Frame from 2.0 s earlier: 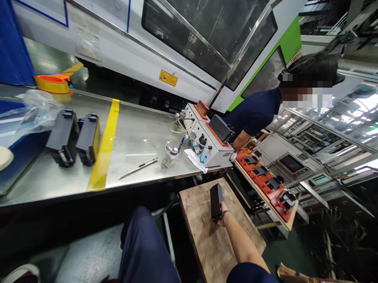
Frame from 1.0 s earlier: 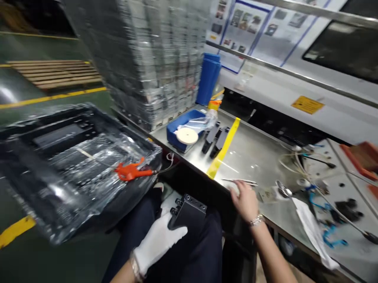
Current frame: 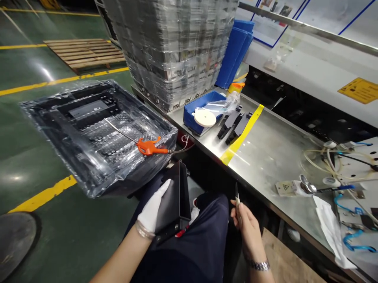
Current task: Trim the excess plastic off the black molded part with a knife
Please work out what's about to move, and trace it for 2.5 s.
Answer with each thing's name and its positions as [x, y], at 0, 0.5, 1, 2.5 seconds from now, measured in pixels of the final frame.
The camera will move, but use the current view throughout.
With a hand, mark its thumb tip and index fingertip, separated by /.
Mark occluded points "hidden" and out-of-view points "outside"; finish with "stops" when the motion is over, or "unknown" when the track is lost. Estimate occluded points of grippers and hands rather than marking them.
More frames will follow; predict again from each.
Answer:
black molded plastic part: [186, 199] [177, 201] [169, 198] [184, 214]
slim metal trimming knife: [238, 204] [227, 218] [213, 247] [208, 212]
right hand: [240, 203]/[231, 203] [227, 214]/[222, 216] [214, 246]/[212, 256] [206, 212]/[203, 216]

